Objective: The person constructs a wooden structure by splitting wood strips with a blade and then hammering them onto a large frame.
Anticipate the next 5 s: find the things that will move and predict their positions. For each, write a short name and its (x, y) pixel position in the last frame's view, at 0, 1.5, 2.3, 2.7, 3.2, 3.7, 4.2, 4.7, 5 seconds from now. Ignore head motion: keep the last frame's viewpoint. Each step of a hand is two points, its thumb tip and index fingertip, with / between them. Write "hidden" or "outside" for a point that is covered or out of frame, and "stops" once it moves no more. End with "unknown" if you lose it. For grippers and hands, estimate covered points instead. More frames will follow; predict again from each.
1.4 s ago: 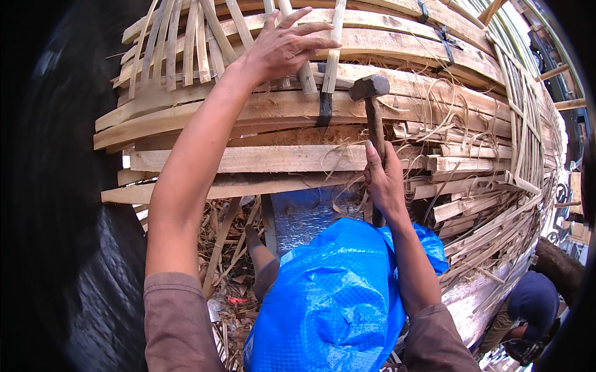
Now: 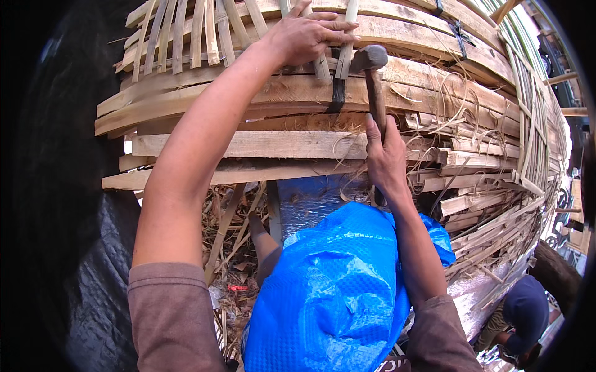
wooden-handled hammer: (375, 96) (383, 83) (354, 92) (357, 83) (367, 77) (372, 83) (354, 90) (369, 83) (368, 85)
left hand: (316, 41)/(352, 36) (330, 41)/(351, 34) (329, 40)/(349, 36) (326, 37)/(349, 38) (321, 38)/(341, 35) (331, 37)/(351, 38) (329, 35)/(351, 34) stops
right hand: (367, 116)/(374, 126) (364, 113)/(368, 126) (348, 114)/(363, 126) (355, 109)/(366, 123) (358, 106)/(363, 118) (365, 107)/(356, 132) (353, 108)/(347, 130) (358, 106)/(354, 129) (353, 110)/(350, 131)

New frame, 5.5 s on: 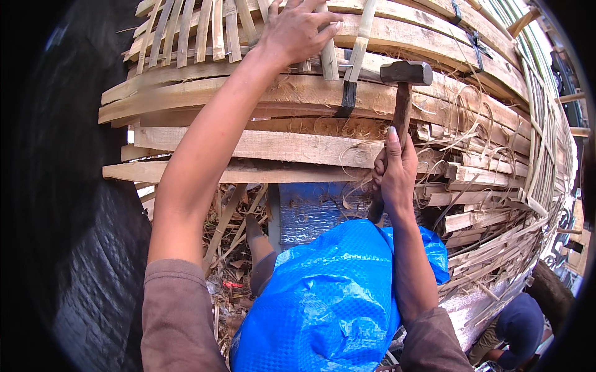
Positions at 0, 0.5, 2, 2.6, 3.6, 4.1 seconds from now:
wooden-handled hammer: (402, 112) (406, 114) (356, 106) (343, 94) (367, 71) (372, 92)
left hand: (338, 29)/(339, 17) (367, 44)/(362, 26) (346, 37)/(337, 4) (340, 32)/(335, 4) (339, 27)/(337, 2) (344, 26)/(340, 2)
right hand: (390, 131)/(385, 145) (392, 132)/(387, 140) (349, 139)/(365, 130) (342, 127)/(361, 126) (358, 104)/(375, 110) (360, 126)/(374, 129)

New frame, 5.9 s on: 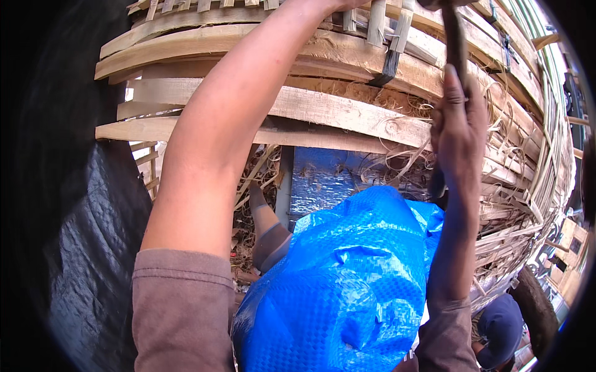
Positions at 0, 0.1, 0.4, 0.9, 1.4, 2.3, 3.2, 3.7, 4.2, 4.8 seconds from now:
wooden-handled hammer: (454, 51) (484, 46) (443, 63) (479, 67) (448, 135) (428, 148) stops
left hand: outside outside outside outside outside (298, 199)/(300, 188) (293, 196)/(279, 172) (268, 182)/(266, 174) (254, 198)/(266, 201) (255, 189)/(265, 186)
right hand: (446, 73)/(435, 95) (483, 68)/(463, 90) (429, 93)/(425, 101) (452, 89)/(447, 102) (440, 153)/(436, 159) (407, 187)/(413, 177) (407, 192)/(418, 185) (404, 195)/(415, 188) stops

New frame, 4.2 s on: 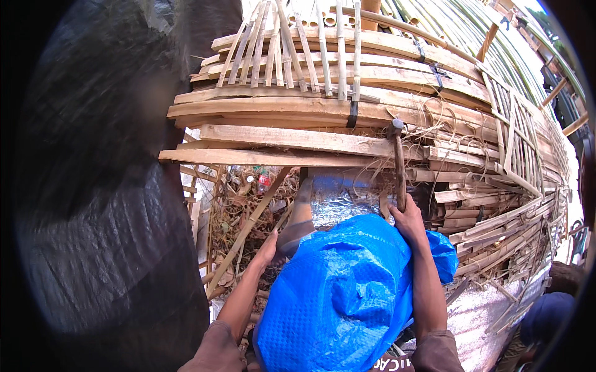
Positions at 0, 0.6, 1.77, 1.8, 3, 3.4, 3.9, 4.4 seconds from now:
left hand: (276, 228)/(286, 237) (277, 221)/(285, 223) (276, 230)/(284, 232) (276, 231)/(284, 233) (282, 211)/(293, 218) (283, 216)/(290, 221) (280, 232)/(278, 238) (271, 102)/(276, 81)

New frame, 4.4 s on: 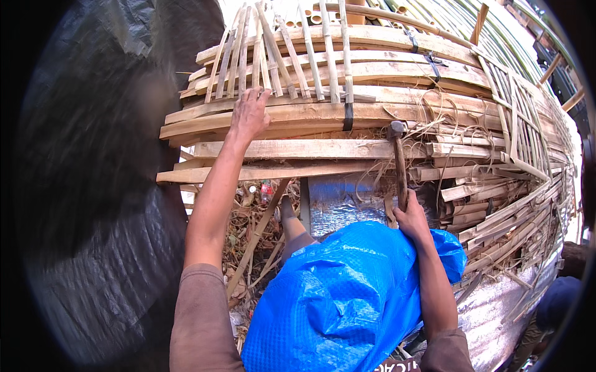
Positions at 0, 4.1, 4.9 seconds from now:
fan-shaped frame of bamboo strips: (280, 56) (256, 78) (281, 76)
left hand: (264, 112)/(268, 90) outside (255, 41)/(253, 13)

